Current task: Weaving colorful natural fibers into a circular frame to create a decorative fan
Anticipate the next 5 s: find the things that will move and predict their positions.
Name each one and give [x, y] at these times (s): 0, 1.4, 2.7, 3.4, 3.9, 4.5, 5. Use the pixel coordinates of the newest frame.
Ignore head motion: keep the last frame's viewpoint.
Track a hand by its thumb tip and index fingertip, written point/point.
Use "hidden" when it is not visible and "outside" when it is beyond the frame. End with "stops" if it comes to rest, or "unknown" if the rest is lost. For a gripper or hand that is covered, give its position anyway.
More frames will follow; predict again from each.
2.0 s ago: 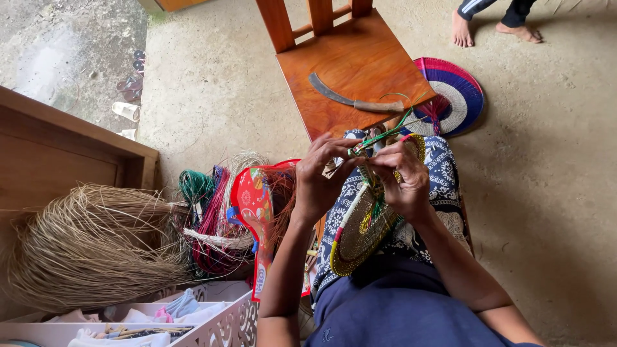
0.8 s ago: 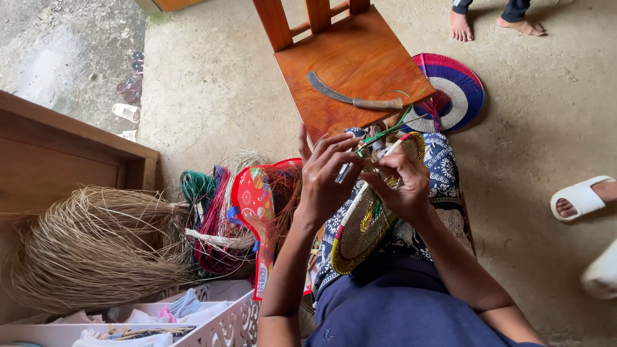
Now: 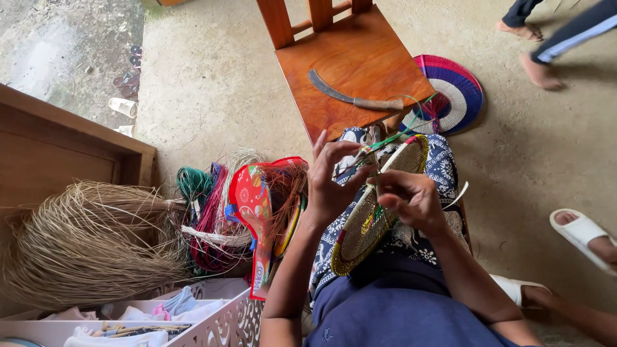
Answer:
yellow-rimmed woven fan with loose fibers: [376, 206] [379, 208] [378, 206] [374, 162] [357, 165] stops
left hand: [370, 164]/[358, 147] [386, 179]/[377, 161] [371, 177]/[364, 159] [336, 202]/[338, 200] [345, 201]/[347, 201] [356, 199]/[356, 203] [355, 196]/[354, 204]
right hand: [380, 200]/[374, 195] [381, 190]/[382, 197] [374, 196]/[382, 163] [367, 176]/[363, 168] [351, 179]/[345, 174] [401, 178]/[376, 160] [358, 179]/[359, 181]

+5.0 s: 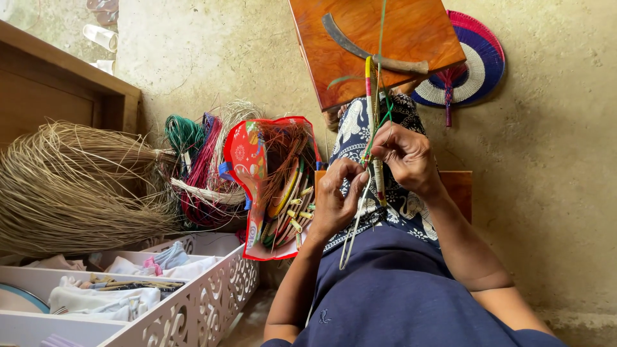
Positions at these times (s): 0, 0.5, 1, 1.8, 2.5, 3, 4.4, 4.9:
yellow-rimmed woven fan with loose fibers: [374, 135] [374, 135] [374, 135] [374, 134] [371, 131] [358, 126] [352, 102] [353, 105]
curved knife with wooden handle: [366, 57] [366, 57] [366, 57] [366, 57] [366, 57] [366, 57] [372, 71] [370, 70]
left hand: [367, 170]/[364, 179] [359, 167]/[354, 168] [373, 167]/[367, 173] [361, 161]/[366, 177] [370, 162]/[366, 170] [358, 155]/[357, 164] [357, 145]/[355, 148] [353, 152]/[354, 150]
right hand: [369, 150]/[370, 153] [370, 142]/[372, 149] [371, 140]/[374, 148] [368, 140]/[370, 153] [361, 128]/[369, 148] [345, 76]/[358, 96] [394, 67]/[393, 56] [377, 80]/[372, 60]

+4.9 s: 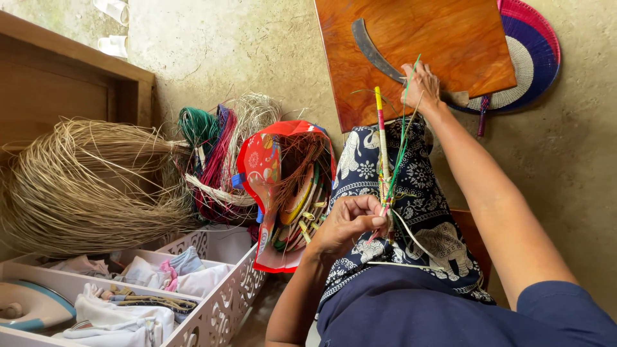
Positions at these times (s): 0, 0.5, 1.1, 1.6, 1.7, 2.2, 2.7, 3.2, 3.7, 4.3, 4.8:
yellow-rimmed woven fan with loose fibers: [385, 164] [384, 170] [406, 200] [414, 201] [413, 199] [411, 206] [404, 184] [396, 178] [372, 207] [370, 255] [390, 273]
curved knife with wooden handle: [401, 78] [435, 93] [566, 267] [462, 223] [462, 224] [455, 225] [361, 296] [346, 231] [487, 75] [396, 86] [395, 73]
left hand: [381, 223]/[382, 220] [386, 212]/[387, 216] [436, 232]/[439, 225] [439, 221]/[448, 222] [437, 221]/[447, 223] [440, 224]/[448, 225] [442, 205]/[439, 201] [380, 192]/[379, 174] [379, 191]/[366, 178] [366, 178]/[359, 160] [365, 201]/[366, 179]
right hand: [408, 88]/[404, 66] [434, 113]/[435, 105] [555, 290]/[509, 275] [452, 240]/[438, 244] [456, 239]/[437, 246] [450, 234]/[432, 250] [365, 301]/[369, 292] [397, 236]/[372, 231] [497, 59]/[479, 69] [398, 79]/[391, 87] [396, 68]/[392, 60]

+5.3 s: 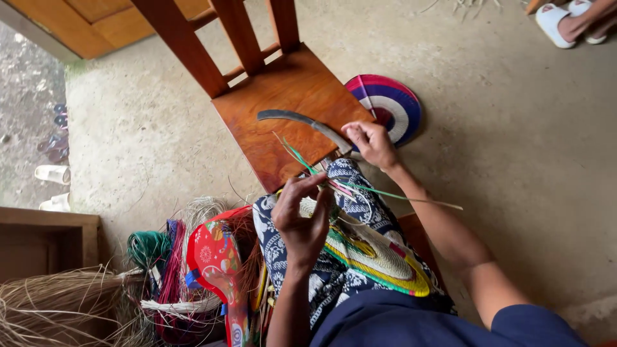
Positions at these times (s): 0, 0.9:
yellow-rimmed woven fan with loose fibers: [364, 246] [385, 256]
left hand: [330, 184]/[326, 171] [348, 185]/[345, 172]
right hand: [349, 129]/[342, 129] [550, 333]/[540, 327]

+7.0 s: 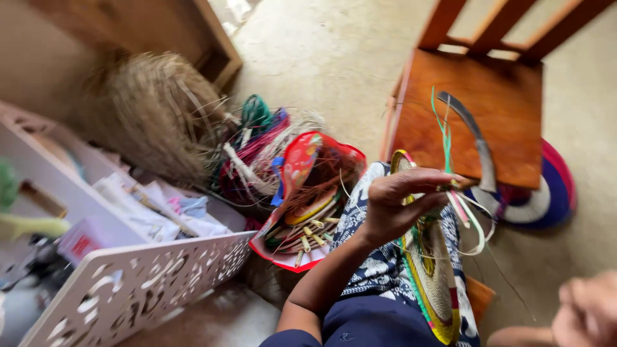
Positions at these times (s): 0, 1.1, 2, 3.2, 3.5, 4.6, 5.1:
yellow-rimmed woven fan with loose fibers: [426, 251] [439, 273] [448, 282] [453, 295] [455, 295] [467, 305] [469, 307]
left hand: [451, 196]/[453, 179] [447, 199]/[462, 181] [474, 217]/[472, 200] [485, 219]/[491, 213] [486, 219]/[492, 213] [505, 219]/[477, 234] [488, 250]/[490, 236]
right hand: [574, 294]/[601, 330] [505, 282]/[508, 246] [511, 237]/[510, 234] [489, 238]/[490, 229] [491, 237]/[491, 227] [492, 234]/[497, 237] [501, 237]/[500, 238]

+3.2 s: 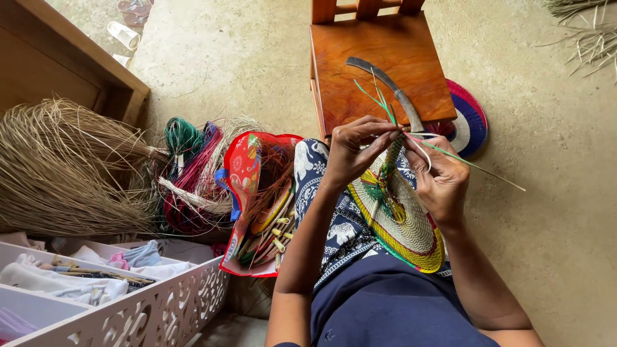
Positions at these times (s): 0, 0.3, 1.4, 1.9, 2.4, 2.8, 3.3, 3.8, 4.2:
yellow-rimmed woven fan with loose fibers: [395, 212] [397, 211] [411, 217] [414, 218] [408, 210] stops
left hand: [394, 135]/[397, 127] [396, 135]/[398, 127] [409, 128]/[396, 153] [408, 162]/[407, 150] [412, 128]/[406, 124] [413, 122]/[407, 124] [414, 126]/[408, 125] [418, 127]/[413, 129] [418, 122]/[414, 124]
right hand: [403, 149]/[400, 140] [404, 147]/[399, 138] [407, 147]/[412, 148] [414, 146]/[414, 147] [416, 138]/[415, 140] [417, 138]/[416, 141] [415, 143]/[417, 143] [408, 149]/[421, 147] [410, 145]/[421, 146]

